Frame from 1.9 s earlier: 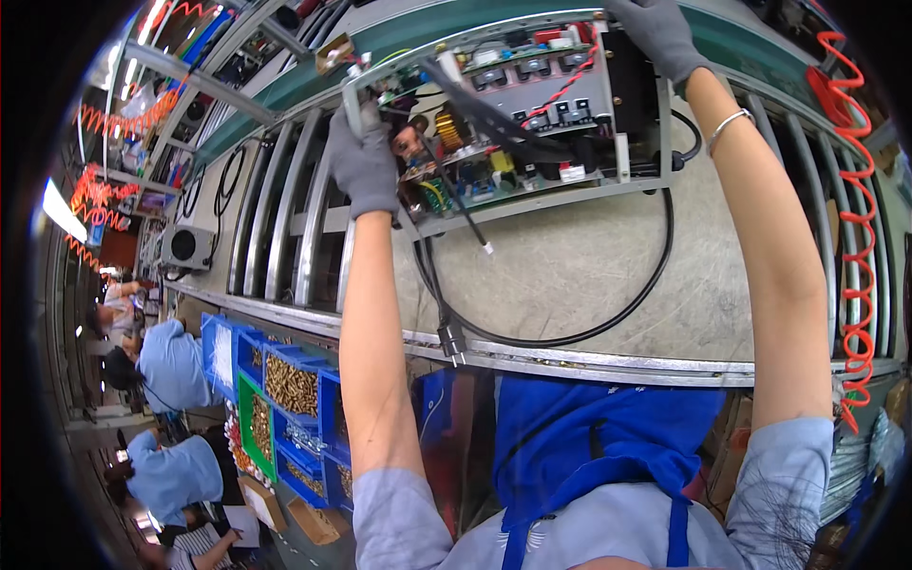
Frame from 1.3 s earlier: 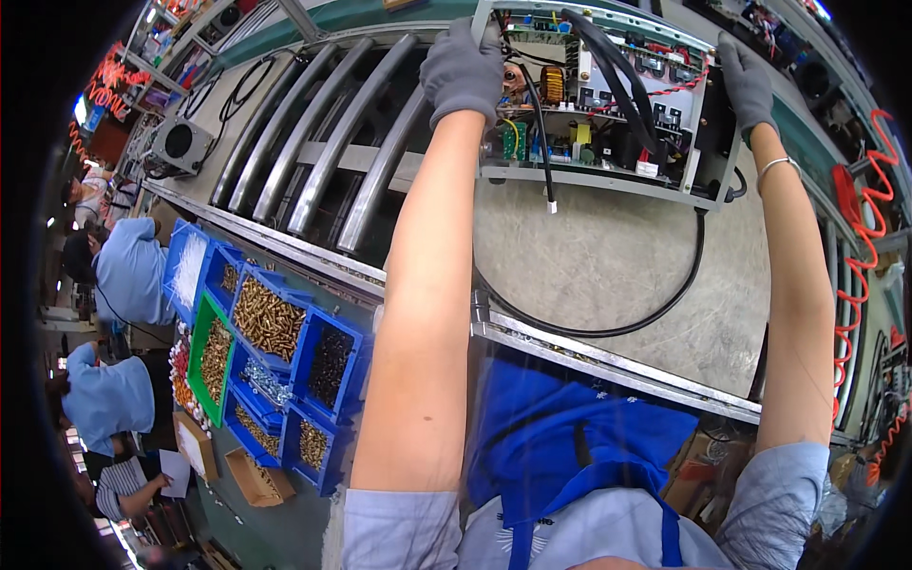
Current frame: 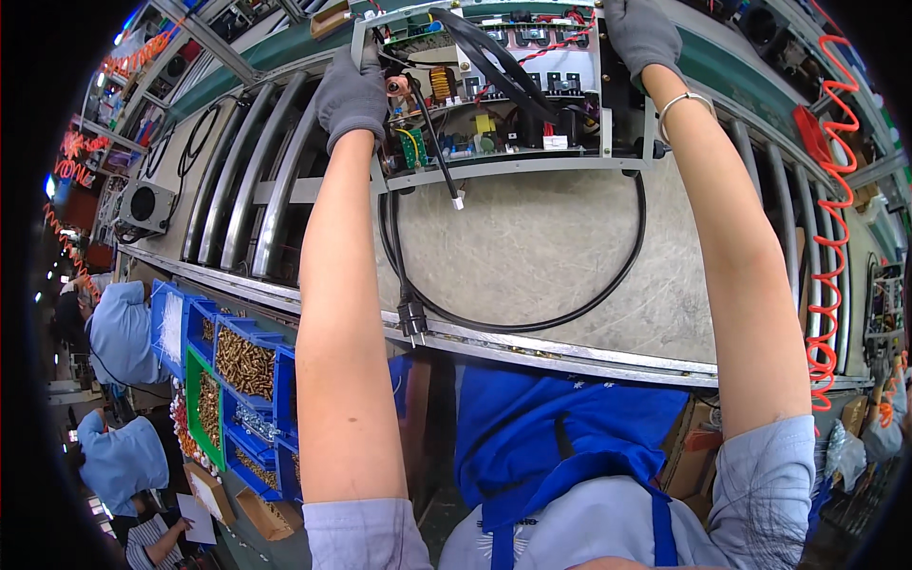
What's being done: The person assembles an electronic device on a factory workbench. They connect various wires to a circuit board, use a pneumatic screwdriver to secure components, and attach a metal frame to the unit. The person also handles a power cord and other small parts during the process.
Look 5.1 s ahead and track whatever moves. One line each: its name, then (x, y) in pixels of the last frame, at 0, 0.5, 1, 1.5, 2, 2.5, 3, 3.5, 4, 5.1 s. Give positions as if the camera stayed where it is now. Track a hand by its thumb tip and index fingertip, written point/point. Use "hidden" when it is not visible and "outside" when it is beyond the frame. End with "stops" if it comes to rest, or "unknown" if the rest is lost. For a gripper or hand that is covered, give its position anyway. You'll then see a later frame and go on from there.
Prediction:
open-frame welding machine: (499, 91) (500, 92) (503, 92) (509, 104) (502, 141) (405, 136) (310, 135) (265, 147) stops
open-frame welding machine: hidden hidden (878, 298) (878, 298) (878, 298) (878, 298) (878, 298) (878, 298) (878, 298) (850, 251)
left hand: (374, 43)/(354, 56) (376, 45)/(356, 57) (374, 45)/(358, 53) (369, 69)/(345, 60) (410, 277)/(357, 270) (423, 262)/(364, 255) (550, 326)/(502, 278) (620, 349)/(607, 301) (646, 352)/(634, 311) (801, 288)/(787, 231)
right hand: outside/(623, 4) outside/(623, 4) outside/(622, 5) (634, 5)/(638, 4) (675, 123)/(668, 102) (515, 115)/(527, 72) (456, 243)/(448, 177) (832, 348)/(856, 327) (859, 325)/(869, 313) (851, 271)/(862, 266)

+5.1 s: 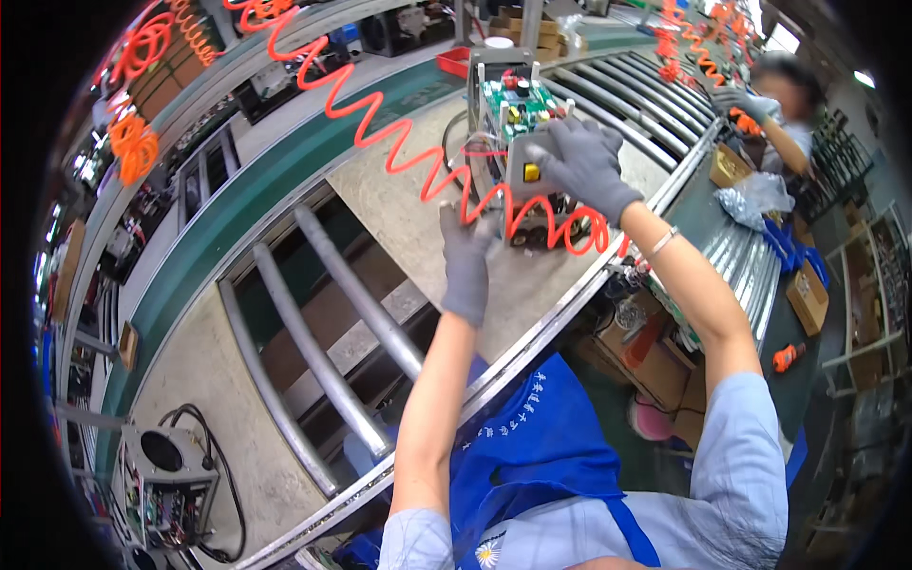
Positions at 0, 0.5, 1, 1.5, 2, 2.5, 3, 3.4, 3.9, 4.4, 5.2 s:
open-frame welding machine: (516, 142) (455, 200) (439, 217) (338, 242) (305, 284) (308, 281) (304, 294) (305, 287) (304, 287) (298, 303) (292, 314)
orange coiled air hose: (420, 164) (486, 201) (548, 205) stops
thin wire with blue connector: hidden hidden hidden (368, 334) (368, 334) (368, 334) (368, 334) (351, 361) (343, 343) (346, 331) hidden
left hand: (496, 234)/(454, 209) (512, 314)/(481, 263) (398, 275)/(391, 265) (236, 313)/(254, 279) (217, 347)/(235, 313) (212, 346)/(230, 314) (215, 338)/(229, 308) (214, 350)/(230, 321) (216, 354)/(232, 327) (216, 350)/(232, 323) (212, 348)/(228, 323)
right hand: (534, 152)/(548, 128) (595, 232)/(571, 206) (470, 326)/(493, 266) (365, 405)/(367, 328) (413, 409)/(400, 401) (417, 410)/(404, 405) (410, 403)/(394, 394) (363, 377)/(366, 367) (351, 346)/(350, 347) (344, 328)/(343, 319) (344, 335)/(344, 327)

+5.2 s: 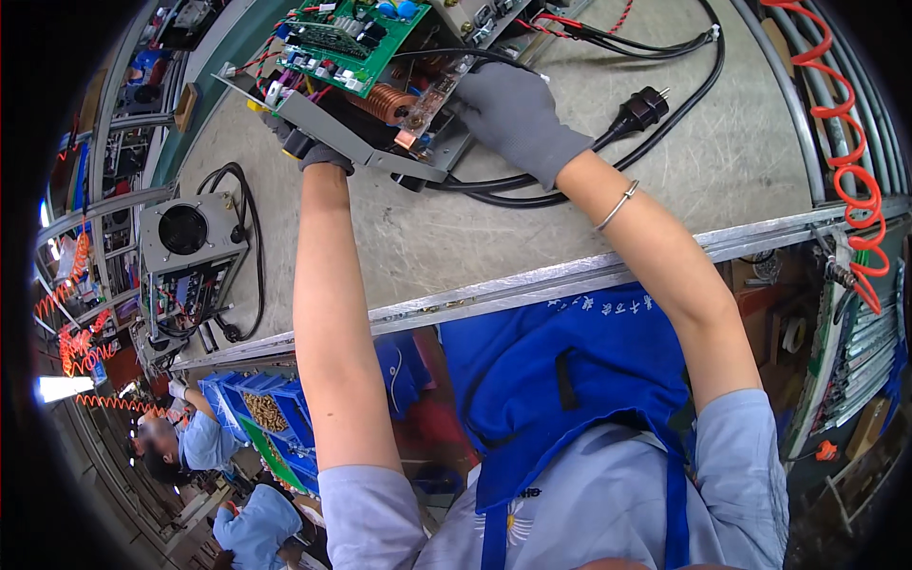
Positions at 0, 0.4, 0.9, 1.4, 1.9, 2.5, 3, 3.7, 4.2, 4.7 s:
open-frame welding machine: (388, 60) (387, 59) (390, 58) (390, 61) (387, 49) (395, 54) (453, 39) outside outside outside
left hand: (259, 102)/(293, 69) (258, 104)/(290, 72) (259, 103)/(291, 70) (260, 102)/(293, 70) (259, 97)/(291, 66) (265, 96)/(296, 66) (275, 79)/(310, 47) (308, 54)/(370, 48) (319, 43)/(379, 44) (311, 60)/(375, 48)
right hand: (459, 101)/(463, 91) (462, 99)/(471, 91) (465, 98)/(466, 91) (453, 108)/(464, 100) (463, 104)/(463, 90) (452, 98)/(456, 88) (456, 126)/(471, 104) (504, 118)/(506, 95) (509, 105)/(503, 84) (515, 136)/(517, 114)

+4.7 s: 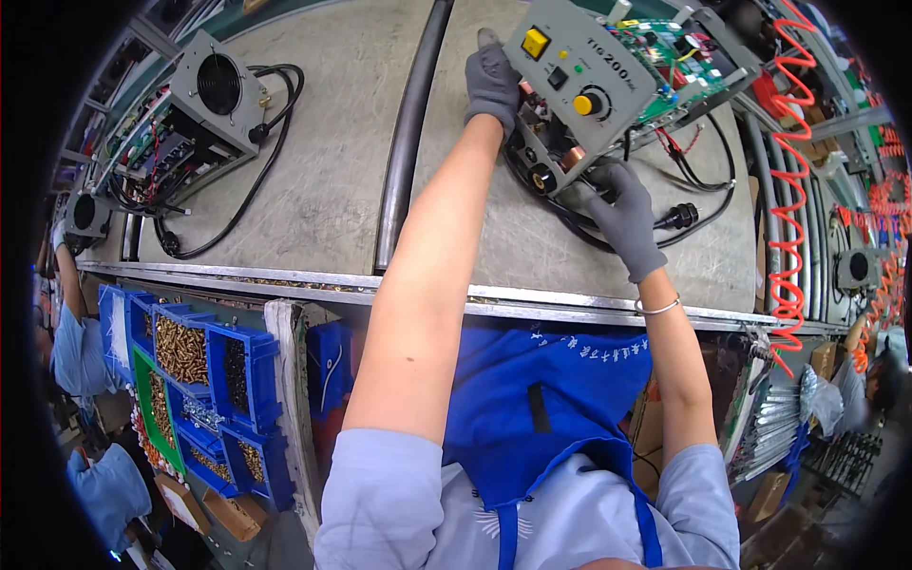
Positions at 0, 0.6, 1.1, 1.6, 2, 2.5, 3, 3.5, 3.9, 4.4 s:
open-frame welding machine: (613, 85) (682, 164) (677, 164) (690, 183) (694, 181) (675, 171) stops
thin wire with blue connector: hidden hidden hidden hidden (571, 237) (564, 234) (553, 237) (537, 231) stops
left hand: (477, 33)/(519, 64) (600, 189)/(601, 186) (557, 219)/(557, 206) (557, 208)/(566, 211) (548, 239)/(551, 253) (547, 241)/(550, 263) (538, 238)/(543, 222) (523, 220)/(525, 188) (518, 228)/(532, 201) (513, 226)/(518, 185)
right hand: (588, 189)/(596, 175) (699, 276)/(703, 258) (744, 271)/(762, 233) (750, 280)/(790, 271) (718, 261)/(769, 251) (763, 271)/(772, 242) (562, 265)/(558, 222) (545, 249)/(540, 224) (552, 252)/(546, 220) (545, 245)/(543, 233)

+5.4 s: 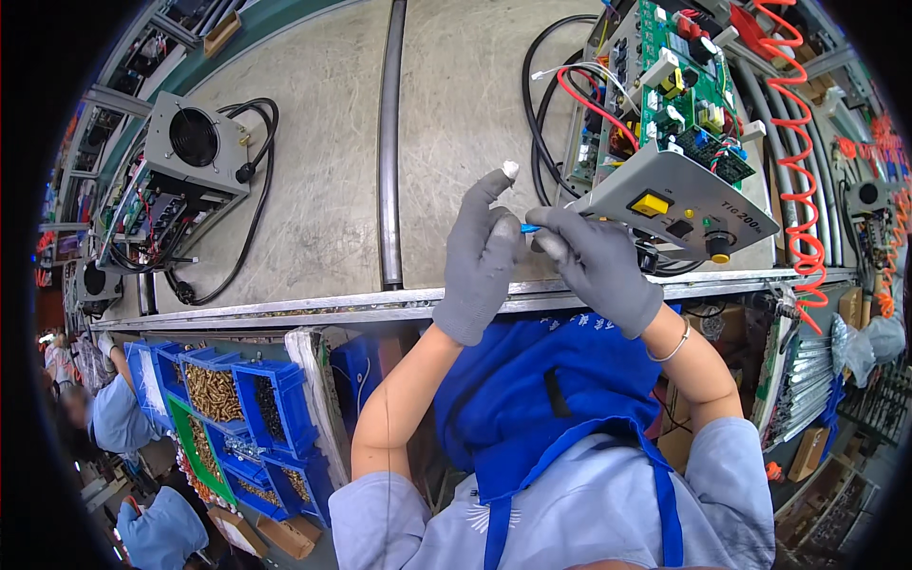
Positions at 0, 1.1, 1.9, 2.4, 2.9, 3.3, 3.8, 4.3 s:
open-frame welding machine: (664, 131) (664, 131) (664, 131) (664, 131) (688, 147) (676, 136) (683, 132) (677, 141)
thin wire with blue connector: (530, 228) (529, 237) (546, 244) (552, 169) hidden hidden hidden hidden
left hand: (507, 224)/(507, 173) (529, 216)/(527, 184) (536, 239)/(547, 261) (527, 169)/(533, 161) (601, 168)/(610, 158) (617, 177)/(620, 169) (616, 174)/(627, 171) (614, 201)/(630, 185)
right hand: (538, 243)/(535, 218) (539, 253)/(544, 239) (557, 245)/(548, 221) (702, 288)/(725, 251) (699, 266)/(711, 249) (704, 279)/(701, 263) (703, 273)/(706, 254) (688, 285)/(687, 269)

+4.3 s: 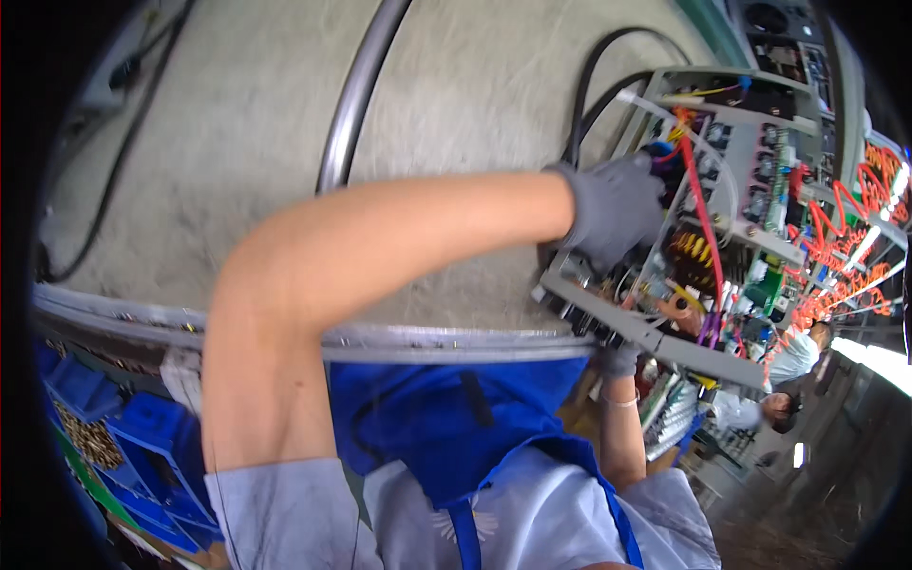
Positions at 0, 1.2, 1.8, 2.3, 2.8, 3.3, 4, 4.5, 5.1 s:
open-frame welding machine: (698, 228) (633, 65) (632, 68) (629, 78) (627, 92) (622, 96) (627, 94) (623, 88) (508, 6)
left hand: (611, 255)/(632, 243) (643, 225)/(651, 184) (642, 218)/(644, 178) (629, 209)/(627, 170) (622, 205)/(616, 167) (620, 202)/(610, 166) (621, 193)/(607, 161) (623, 183)/(605, 153) (559, 38)/(529, 25)
right hand: (613, 319)/(615, 302) (595, 247)/(614, 227) (599, 253)/(616, 234) (601, 257)/(617, 236) (609, 265)/(624, 244) (610, 263)/(626, 245) (613, 265)/(631, 247) (608, 261)/(626, 241) (698, 194)/(715, 186)

